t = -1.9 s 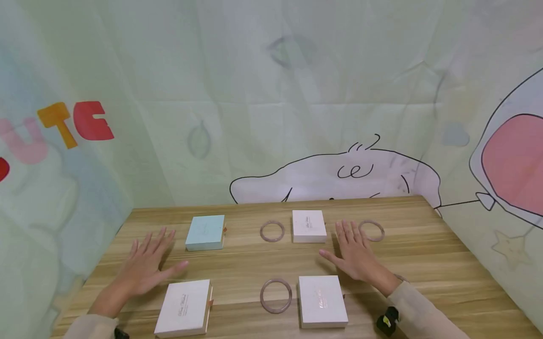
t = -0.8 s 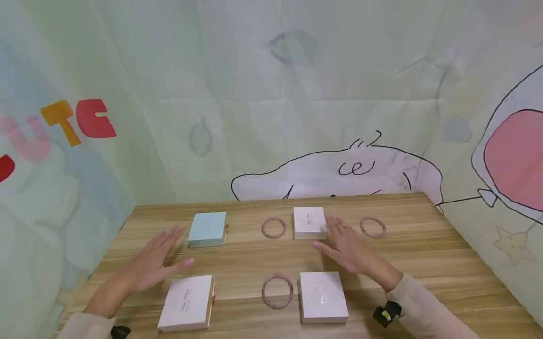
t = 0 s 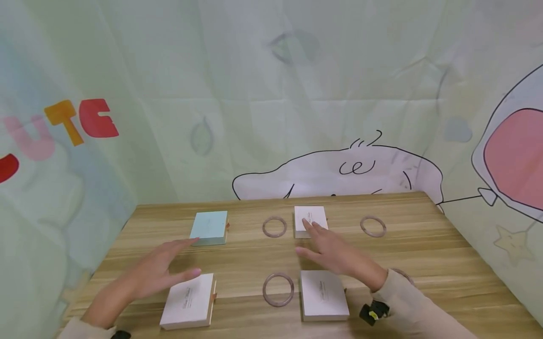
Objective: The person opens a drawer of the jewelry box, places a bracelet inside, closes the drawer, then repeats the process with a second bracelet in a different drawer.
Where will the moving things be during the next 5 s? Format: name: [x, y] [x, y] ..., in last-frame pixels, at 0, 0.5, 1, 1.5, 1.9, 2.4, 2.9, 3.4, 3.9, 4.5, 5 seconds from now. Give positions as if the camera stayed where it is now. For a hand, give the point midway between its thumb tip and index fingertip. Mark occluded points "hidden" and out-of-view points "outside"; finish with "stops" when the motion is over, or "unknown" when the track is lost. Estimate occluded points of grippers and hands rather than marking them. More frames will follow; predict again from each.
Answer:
left hand: [190, 252] [197, 262] [200, 275] [199, 282] [200, 289] [198, 295] stops
right hand: [289, 232] [273, 246] [255, 262] [240, 272] [227, 277] [212, 280] [211, 285] [205, 292] [204, 293] [206, 297] [206, 298]

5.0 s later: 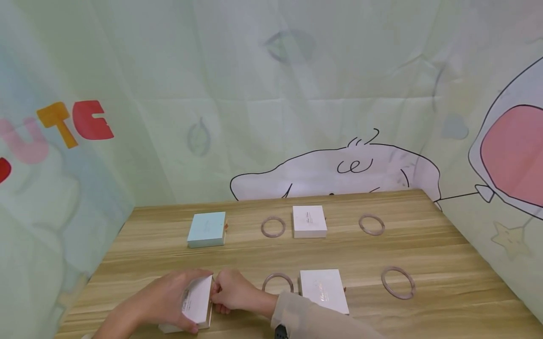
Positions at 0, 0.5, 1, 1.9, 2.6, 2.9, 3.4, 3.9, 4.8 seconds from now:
right hand: [205, 300] [207, 300] [208, 300] [210, 300] [212, 299] [213, 298] [215, 298] [216, 298] [219, 298]

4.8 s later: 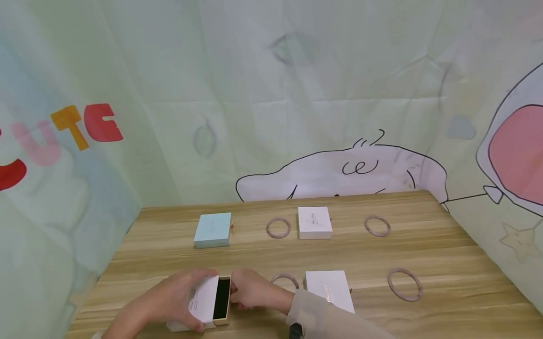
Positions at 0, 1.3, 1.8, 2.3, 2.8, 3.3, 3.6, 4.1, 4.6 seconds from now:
right hand: [225, 298] [230, 298] [232, 298] [235, 297] [240, 295] [242, 294] [244, 294] [248, 294] [249, 294]

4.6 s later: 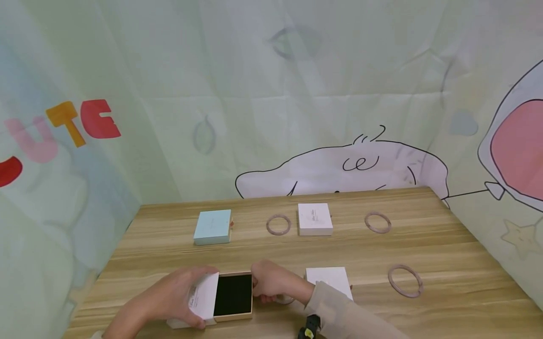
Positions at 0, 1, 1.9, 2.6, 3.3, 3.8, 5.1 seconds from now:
pale purple bangle bracelet: [283, 288] [283, 288] [283, 288] [283, 287] [283, 286] [280, 282] [257, 279]
right hand: [249, 291] [248, 286] [264, 291] [268, 291] [266, 288] [264, 284] [242, 282]

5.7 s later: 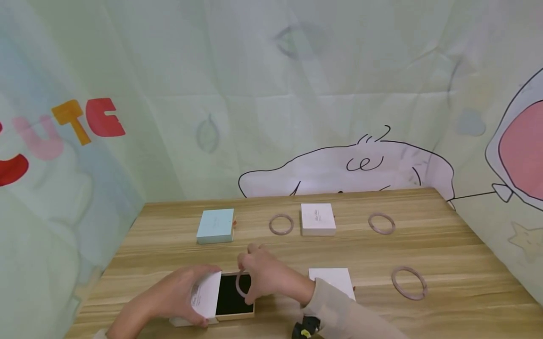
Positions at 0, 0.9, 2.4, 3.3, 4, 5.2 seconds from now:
pale purple bangle bracelet: [251, 283] [240, 290] [234, 295] stops
right hand: [234, 287] [224, 294] [216, 299] [218, 299] [217, 300] [212, 295]

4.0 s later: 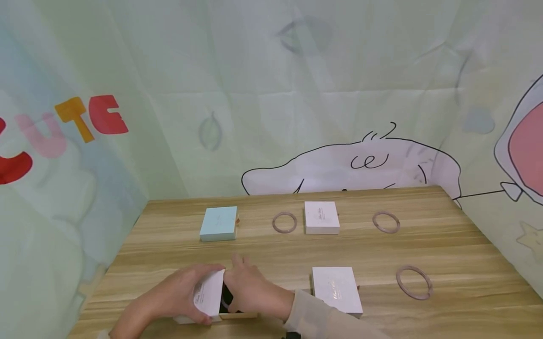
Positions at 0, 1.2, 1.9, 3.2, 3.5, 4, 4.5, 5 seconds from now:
right hand: [221, 298] [216, 293] [222, 279] [251, 279] [255, 281] [256, 282] [255, 284] [253, 286]

